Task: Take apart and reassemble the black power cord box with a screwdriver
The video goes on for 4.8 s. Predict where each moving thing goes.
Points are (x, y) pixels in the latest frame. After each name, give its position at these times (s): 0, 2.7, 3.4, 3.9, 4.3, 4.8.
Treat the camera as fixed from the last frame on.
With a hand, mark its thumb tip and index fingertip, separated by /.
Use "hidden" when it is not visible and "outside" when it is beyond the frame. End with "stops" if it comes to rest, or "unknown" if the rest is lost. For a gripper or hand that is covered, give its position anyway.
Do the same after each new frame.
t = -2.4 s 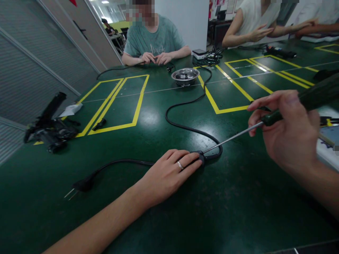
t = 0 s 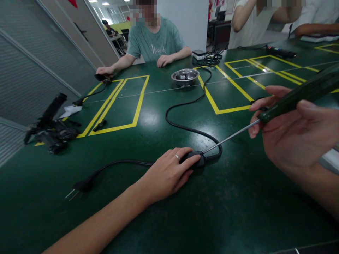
green-handled screwdriver: (268, 116) (297, 101) (234, 126) (237, 125) (236, 125) (241, 127)
left hand: (188, 171)/(200, 157) (180, 171)/(183, 153) (183, 168)/(185, 150) (182, 168)/(185, 150) (181, 167)/(186, 156) (183, 168)/(185, 152)
right hand: (302, 100)/(269, 91) outside/(327, 70) (246, 109)/(238, 115) (248, 107)/(241, 113) (246, 108)/(241, 115) (252, 115)/(252, 113)

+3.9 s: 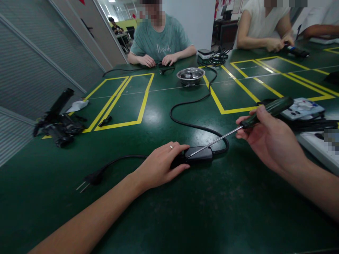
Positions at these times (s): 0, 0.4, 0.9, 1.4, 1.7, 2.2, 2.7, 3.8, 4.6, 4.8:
green-handled screwdriver: (245, 125) (245, 125) (251, 127) (250, 131) (253, 129) (254, 133) (252, 130) stops
right hand: (258, 107)/(250, 113) (257, 108)/(250, 115) (263, 116)/(263, 113) (258, 122)/(258, 116) (262, 121)/(264, 113) (259, 122)/(263, 123) (270, 120)/(267, 102) (263, 123)/(260, 107) (269, 117)/(260, 108) (272, 116)/(261, 107)

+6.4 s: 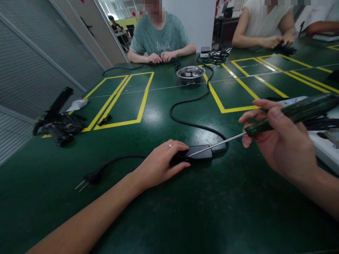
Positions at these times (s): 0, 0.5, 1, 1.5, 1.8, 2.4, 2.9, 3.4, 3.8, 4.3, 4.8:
green-handled screwdriver: (253, 131) (250, 127) (252, 129) (246, 122) (249, 126) (251, 129) (241, 126) (257, 137) (251, 144) (256, 152) (256, 150)
black box top cover: (197, 152) (197, 152) (197, 151) (197, 152) (197, 152) (197, 152) (197, 152) (197, 151) (197, 152) (188, 153) (122, 129)
black box bottom shell: (198, 160) (197, 160) (198, 160) (198, 160) (198, 160) (198, 160) (198, 161) (199, 161) (198, 161) (187, 161) (125, 135)
black power cord with circuit board: (214, 152) (214, 152) (214, 152) (214, 152) (214, 152) (215, 152) (215, 152) (217, 152) (215, 153) (203, 155) (138, 127)
left hand: (188, 166)/(190, 151) (188, 166)/(190, 151) (188, 166)/(190, 151) (188, 166)/(190, 151) (188, 166)/(190, 151) (188, 166)/(190, 151) (188, 165)/(190, 150) (193, 175)/(196, 143) (190, 165)/(200, 146) (184, 164)/(192, 144) (127, 137)/(127, 124)
right hand: (270, 110)/(260, 102) (262, 120)/(255, 104) (259, 112)/(253, 120) (256, 115)/(250, 113) (261, 116)/(252, 109) (265, 113)/(258, 112) (246, 112)/(239, 122) (248, 109)/(239, 119) (232, 125)/(237, 115) (233, 129)/(235, 122) (233, 128)/(236, 123)

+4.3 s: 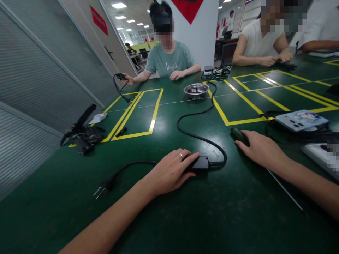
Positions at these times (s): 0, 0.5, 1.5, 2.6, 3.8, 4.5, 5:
green-handled screwdriver: (261, 163) (260, 161) (269, 149) stops
black box top cover: (197, 162) (138, 140) (183, 163) (231, 130) (228, 131) (234, 133) (234, 133)
black box bottom shell: (197, 170) (139, 145) (138, 146) (140, 145) (140, 144) (135, 146) (184, 144)
black power cord with circuit board: (210, 164) (150, 139) (138, 141) (140, 141) (129, 136) (122, 132) (140, 135)
left hand: (193, 173)/(200, 155) (141, 147)/(141, 136) (188, 177)/(185, 159) (145, 145)/(139, 140) (141, 134)/(131, 136) (133, 130)/(126, 132) (151, 136)/(143, 133)
right hand: (237, 141)/(239, 134) (237, 140)/(240, 135) (203, 181)/(191, 151) (237, 119)/(227, 124) (226, 134)/(224, 126) (143, 156)/(138, 143) (188, 148)/(186, 148)

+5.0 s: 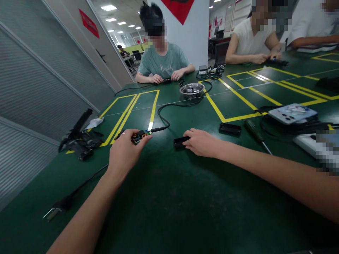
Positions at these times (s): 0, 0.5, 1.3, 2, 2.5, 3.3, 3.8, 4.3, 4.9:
black box bottom shell: (183, 143) (212, 166) (207, 175) (204, 175) (203, 176) (203, 176) (203, 177) (204, 176) (206, 174)
black power cord with circuit board: (139, 136) (174, 146) (205, 169) (206, 167) (205, 168) (205, 168) (205, 168) (205, 168) (207, 166)
left hand: (150, 137)/(142, 134) (178, 152)/(172, 142) (212, 192)/(206, 163) (195, 178)/(204, 165) (195, 178)/(204, 165) (186, 172)/(186, 173) (185, 172)/(189, 171) (186, 172)/(186, 174) (188, 170)/(192, 169)
right hand: (187, 147)/(185, 146) (222, 175)/(212, 170) (223, 168)/(217, 165) (219, 168)/(218, 166) (221, 170)/(218, 166) (222, 168)/(216, 167) (223, 170)/(218, 168) stops

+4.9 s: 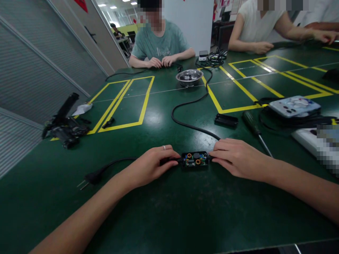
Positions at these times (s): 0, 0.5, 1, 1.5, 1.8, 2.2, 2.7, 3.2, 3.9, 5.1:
black box top cover: (226, 121) (226, 121) (225, 121) (227, 128) (230, 119) (223, 127) (219, 133) (197, 151) (195, 150) (199, 149)
black box bottom shell: (195, 167) (196, 162) (197, 162) (197, 162) (197, 162) (197, 162) (197, 162) (197, 162) (196, 159) (199, 159)
black power cord with circuit board: (195, 159) (196, 155) (197, 155) (197, 155) (197, 155) (197, 154) (197, 155) (181, 156) (147, 158) (213, 149)
left hand: (177, 162)/(182, 161) (178, 159)/(183, 154) (178, 160)/(184, 155) (178, 160)/(184, 155) (178, 160)/(183, 155) (178, 160)/(183, 155) (179, 160)/(183, 155) (179, 160)/(183, 155) (188, 161)/(193, 147) (188, 164)/(201, 155)
right hand: (215, 160)/(212, 160) (217, 156)/(209, 152) (228, 131)/(224, 120) (232, 133)/(226, 123) (234, 126)/(228, 113) (227, 130)/(217, 118) (221, 143)/(215, 128) (203, 161)/(196, 143) (206, 163)/(199, 144) (244, 113)/(249, 110)

